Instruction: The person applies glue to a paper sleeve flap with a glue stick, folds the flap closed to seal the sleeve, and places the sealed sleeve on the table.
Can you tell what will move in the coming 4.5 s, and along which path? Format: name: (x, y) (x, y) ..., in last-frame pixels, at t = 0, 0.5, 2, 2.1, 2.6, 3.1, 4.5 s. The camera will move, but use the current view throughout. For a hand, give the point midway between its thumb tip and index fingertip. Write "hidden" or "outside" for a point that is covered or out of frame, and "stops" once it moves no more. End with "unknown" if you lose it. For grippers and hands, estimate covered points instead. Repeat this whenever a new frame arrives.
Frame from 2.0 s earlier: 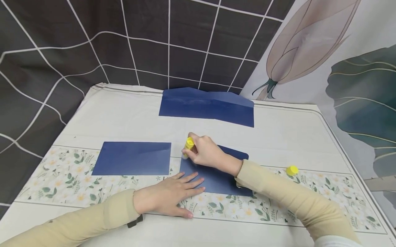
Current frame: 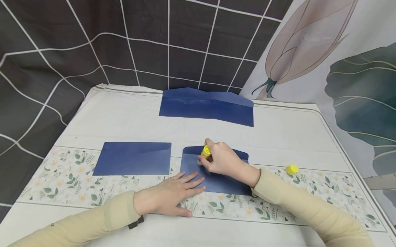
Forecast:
yellow glue stick: (205, 154) (213, 156) (247, 161) (250, 162) (253, 162) (253, 160) (238, 152)
right hand: (204, 156) (213, 156) (250, 162) (251, 162) (255, 163) (255, 161) (239, 155)

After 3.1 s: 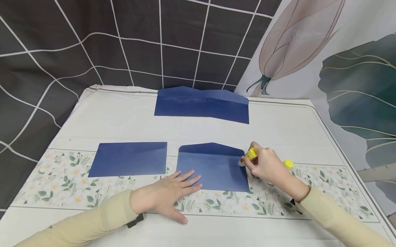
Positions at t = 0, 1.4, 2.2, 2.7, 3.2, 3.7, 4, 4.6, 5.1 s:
yellow glue stick: (248, 156) (233, 150) (221, 148) (210, 147) (201, 146) (193, 146) (191, 146) (187, 146) (186, 146)
right hand: (250, 158) (234, 152) (220, 150) (210, 150) (201, 149) (192, 148) (190, 149) (186, 149) (185, 149)

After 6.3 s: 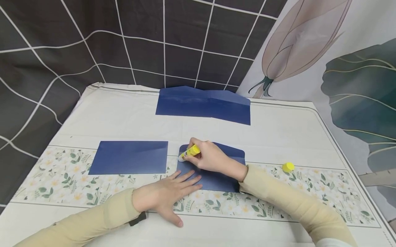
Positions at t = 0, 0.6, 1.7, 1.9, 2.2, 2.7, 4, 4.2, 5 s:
yellow glue stick: (189, 153) (198, 155) (229, 135) (231, 133) (229, 132) (227, 134) (225, 142) (224, 143) (216, 148)
right hand: (189, 157) (201, 157) (232, 136) (233, 135) (232, 133) (230, 135) (228, 142) (227, 144) (218, 149)

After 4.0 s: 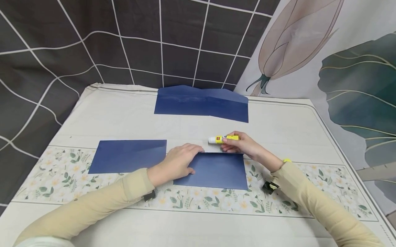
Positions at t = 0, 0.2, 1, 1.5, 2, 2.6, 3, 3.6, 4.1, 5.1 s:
yellow glue stick: (223, 139) (222, 141) (214, 146) (214, 147) (214, 149) (215, 149) (215, 149) (218, 149) stops
left hand: (202, 163) (203, 164) (207, 169) (212, 171) (213, 174) (212, 177) (204, 174) (194, 171) (189, 170) (215, 174)
right hand: (226, 140) (225, 142) (216, 146) (218, 148) (217, 150) (218, 151) (218, 151) (221, 150) stops

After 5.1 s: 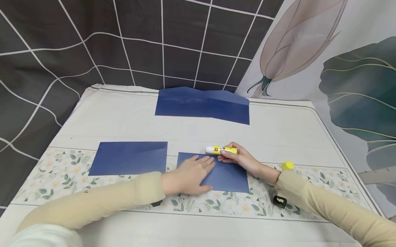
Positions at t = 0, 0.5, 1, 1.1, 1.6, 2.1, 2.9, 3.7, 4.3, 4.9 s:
yellow glue stick: (222, 150) (221, 150) (222, 150) (222, 150) (222, 151) (221, 151) (222, 153) (225, 151) (230, 149) (236, 147)
blue paper sleeve: (212, 172) (212, 172) (212, 172) (212, 172) (212, 172) (212, 172) (212, 172) (213, 172) (212, 171) (206, 163)
left hand: (216, 176) (222, 180) (219, 177) (217, 177) (206, 177) unknown
right hand: (225, 152) (226, 152) (225, 152) (225, 152) (225, 152) (224, 153) (225, 155) (229, 153) (233, 150) (242, 150)

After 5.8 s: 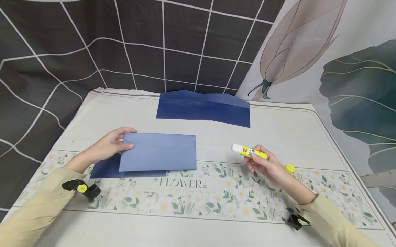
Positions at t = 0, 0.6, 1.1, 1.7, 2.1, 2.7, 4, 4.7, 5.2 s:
yellow glue stick: (249, 152) (249, 155) (248, 155) (248, 156) (247, 159) (244, 163) (243, 167) stops
blue paper sleeve: (158, 152) (140, 156) (135, 160) stops
left hand: (137, 138) (117, 142) (113, 147) (111, 146) (126, 134) (158, 106) (161, 94) stops
right hand: (253, 155) (253, 158) (253, 158) (253, 160) (252, 162) (249, 166) (248, 170) stops

